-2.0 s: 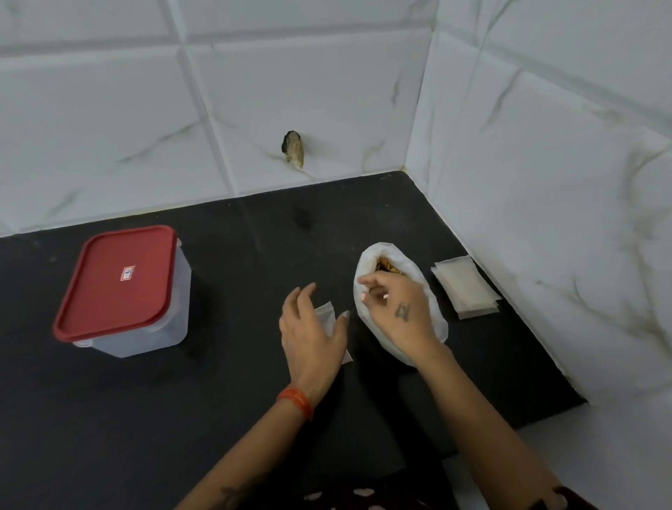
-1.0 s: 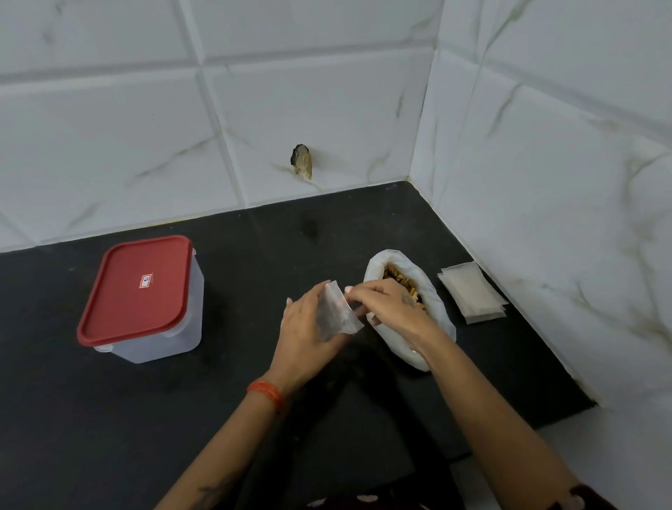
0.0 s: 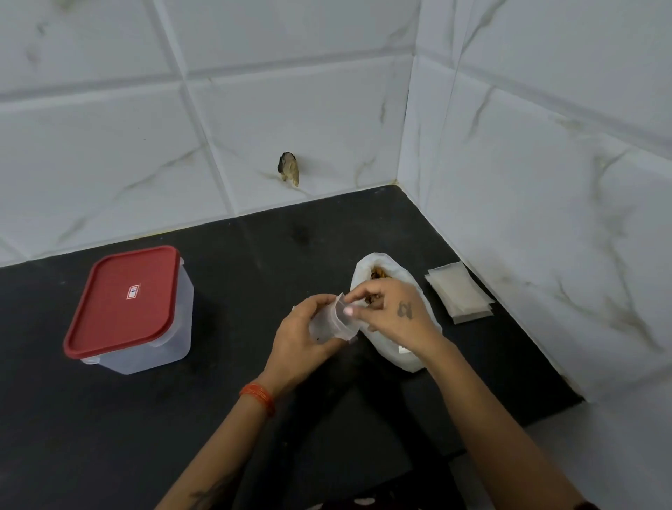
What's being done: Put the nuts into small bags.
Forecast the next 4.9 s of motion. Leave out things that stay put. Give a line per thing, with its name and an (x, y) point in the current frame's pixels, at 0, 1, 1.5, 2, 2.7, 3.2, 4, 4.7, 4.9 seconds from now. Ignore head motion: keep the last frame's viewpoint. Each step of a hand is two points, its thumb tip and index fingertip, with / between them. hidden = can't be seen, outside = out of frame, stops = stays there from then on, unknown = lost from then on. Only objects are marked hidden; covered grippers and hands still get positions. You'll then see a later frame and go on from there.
small clear zip bag: (334, 321) (360, 340) (371, 336) (377, 332) (373, 331) (369, 308) (377, 301) (362, 319) (366, 324)
white plastic measuring scoop: hidden (409, 296) (412, 297) (407, 298) (408, 294) (412, 279) (404, 279) (421, 305) (406, 305)
left hand: (358, 338)/(340, 297) (383, 340)/(362, 309) (395, 336)/(367, 310) (397, 333)/(375, 308) (395, 331)/(366, 303) (392, 310)/(367, 275) (399, 306)/(380, 270) (384, 311)/(357, 292) (387, 313)/(365, 297)
right hand: (347, 307)/(342, 302) (412, 298)/(413, 291) (423, 301)/(427, 314) (411, 306)/(423, 317) (417, 297)/(412, 304) (423, 283)/(415, 292) (420, 287)/(422, 281) (418, 306)/(418, 307) (405, 304)/(405, 305)

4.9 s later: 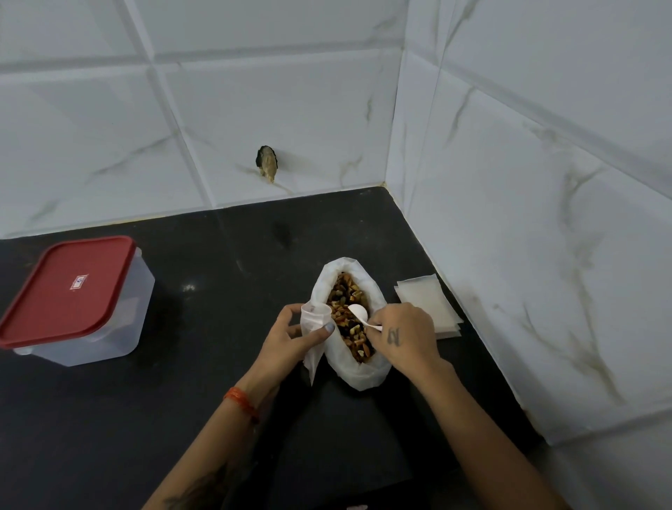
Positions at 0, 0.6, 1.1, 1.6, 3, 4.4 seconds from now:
white plastic measuring scoop: (363, 319) (358, 318) (358, 319) (363, 308) (358, 301) (359, 314)
right hand: (361, 318)/(364, 318) (361, 319)/(360, 326) (358, 319)/(357, 328) (373, 314)/(367, 324) (358, 303)/(363, 300) (361, 312)/(360, 319)

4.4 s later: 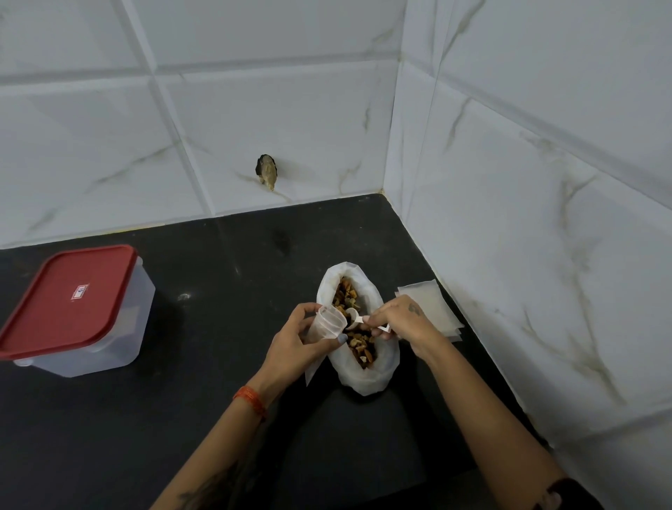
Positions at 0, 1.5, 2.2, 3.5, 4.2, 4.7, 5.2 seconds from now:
small clear zip bag: (324, 334) (318, 329) (313, 322) (282, 327) (292, 329) (264, 318) (242, 319)
white plastic measuring scoop: (361, 320) (340, 312) (361, 324) hidden hidden hidden (356, 328)
left hand: (348, 340)/(330, 309) (341, 330)/(325, 297) (337, 336)/(311, 298) (257, 303)/(268, 308) (271, 305)/(280, 301) (244, 294)/(253, 290) (228, 289)/(235, 286)
right hand: (363, 318)/(362, 325) (348, 321)/(345, 318) (361, 329)/(369, 344) (292, 300)/(292, 293) (294, 297)/(289, 297) (267, 288)/(258, 287) (239, 288)/(237, 289)

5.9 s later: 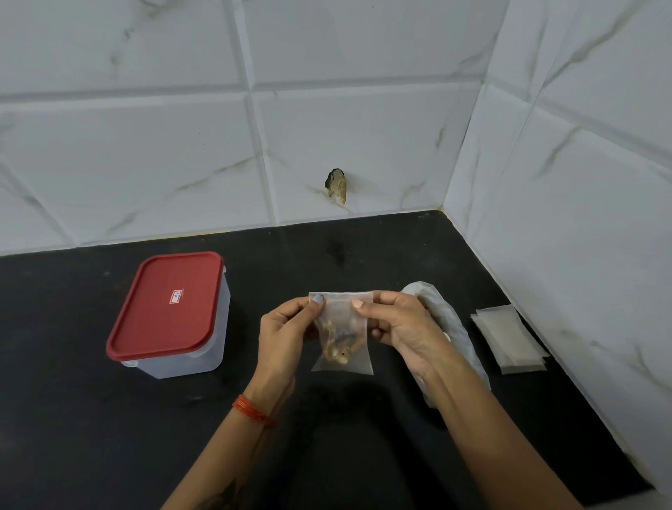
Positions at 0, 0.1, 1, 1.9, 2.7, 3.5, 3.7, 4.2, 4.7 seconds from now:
small clear zip bag: (342, 332) (342, 332) (348, 326) (342, 328) (318, 325) (280, 287) (276, 274) (271, 271) (274, 278)
left hand: (319, 299)/(332, 306) (316, 301)/(329, 305) (324, 302)/(336, 299) (322, 301)/(330, 303) (291, 300)/(305, 302) (275, 293)/(261, 275) (272, 280)/(261, 265) (269, 275)/(273, 279) (364, 259)/(350, 236)
right hand: (352, 301)/(349, 302) (351, 302)/(351, 302) (345, 294)/(344, 298) (342, 296)/(337, 295) (328, 291)/(318, 299) (288, 287)/(296, 269) (281, 276)/(286, 266) (279, 268)/(285, 261) (376, 248)/(382, 226)

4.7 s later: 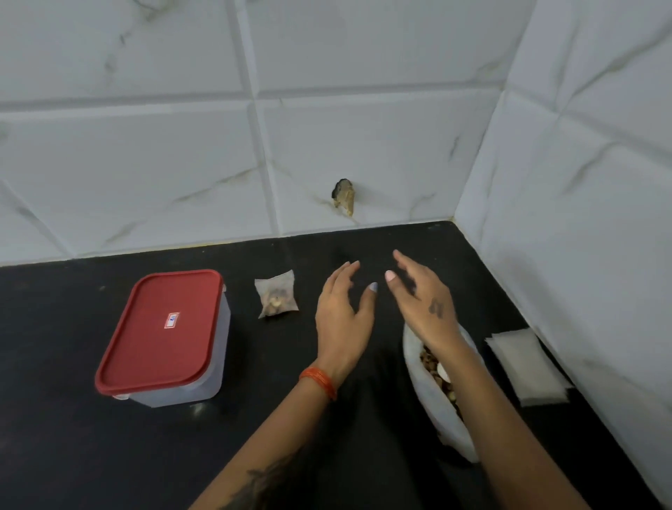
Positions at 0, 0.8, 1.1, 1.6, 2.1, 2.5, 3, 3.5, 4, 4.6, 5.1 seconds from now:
small clear zip bag: hidden (531, 362) (535, 358) (483, 333) (376, 375) (358, 376) (374, 383) (381, 389) (393, 386) (409, 389) (411, 389)
white plastic measuring scoop: (445, 374) (445, 374) (445, 374) (445, 374) (445, 374) (445, 374) (445, 374) (445, 374) (445, 374) (450, 342) (464, 358)
left hand: (374, 284)/(358, 257) (536, 389)/(540, 378) (547, 375)/(525, 343) (472, 347)/(468, 323) (387, 375)/(350, 342) (383, 390)/(349, 341) (407, 425)/(372, 343) (408, 421)/(395, 362) (406, 410)/(401, 363) (428, 407)/(418, 363) (430, 403)/(420, 363)
right hand: (386, 271)/(393, 246) (547, 386)/(551, 358) (552, 380)/(559, 352) (506, 345)/(514, 326) (381, 394)/(385, 380) (398, 388)/(385, 362) (392, 380)/(389, 360) (390, 375)/(385, 359) (473, 386)/(479, 377) (456, 352)/(457, 341) (469, 366)/(471, 358)

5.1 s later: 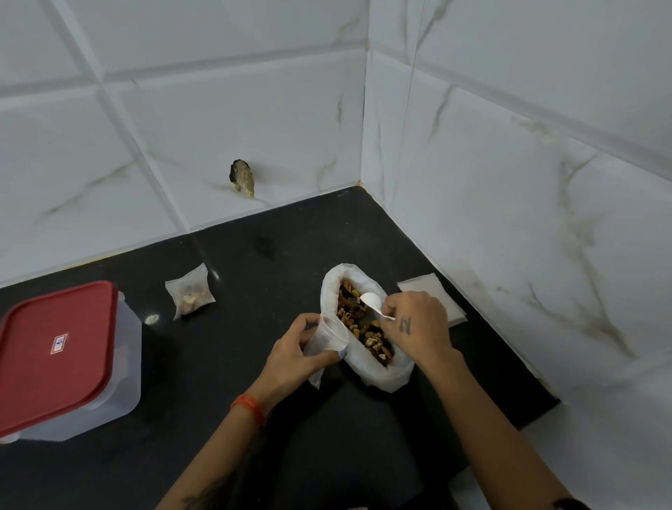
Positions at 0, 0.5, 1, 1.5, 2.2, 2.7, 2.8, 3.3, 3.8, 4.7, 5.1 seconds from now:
small clear zip bag: (326, 345) (326, 344) (329, 343) (324, 341) (322, 331) stops
white plastic measuring scoop: (376, 306) (364, 309) (367, 320) (371, 313) (344, 318) (353, 295) (369, 288) (353, 304) (364, 312) (359, 312) (358, 311)
left hand: (344, 352)/(331, 319) (345, 353)/(331, 320) (349, 351)/(334, 317) (342, 349)/(330, 315) (344, 335)/(332, 301) (347, 337)/(332, 300) (344, 338)/(329, 302) (344, 338)/(334, 310) (345, 335)/(333, 308) stops
right hand: (377, 312)/(380, 304) (368, 314)/(367, 314) (372, 327)/(371, 323) (383, 321)/(381, 320) (353, 317)/(345, 311) (368, 304)/(364, 294) (379, 299)/(377, 290) (358, 311)/(356, 309) (370, 320)/(366, 317) (369, 313)/(360, 309) (370, 311)/(364, 310)

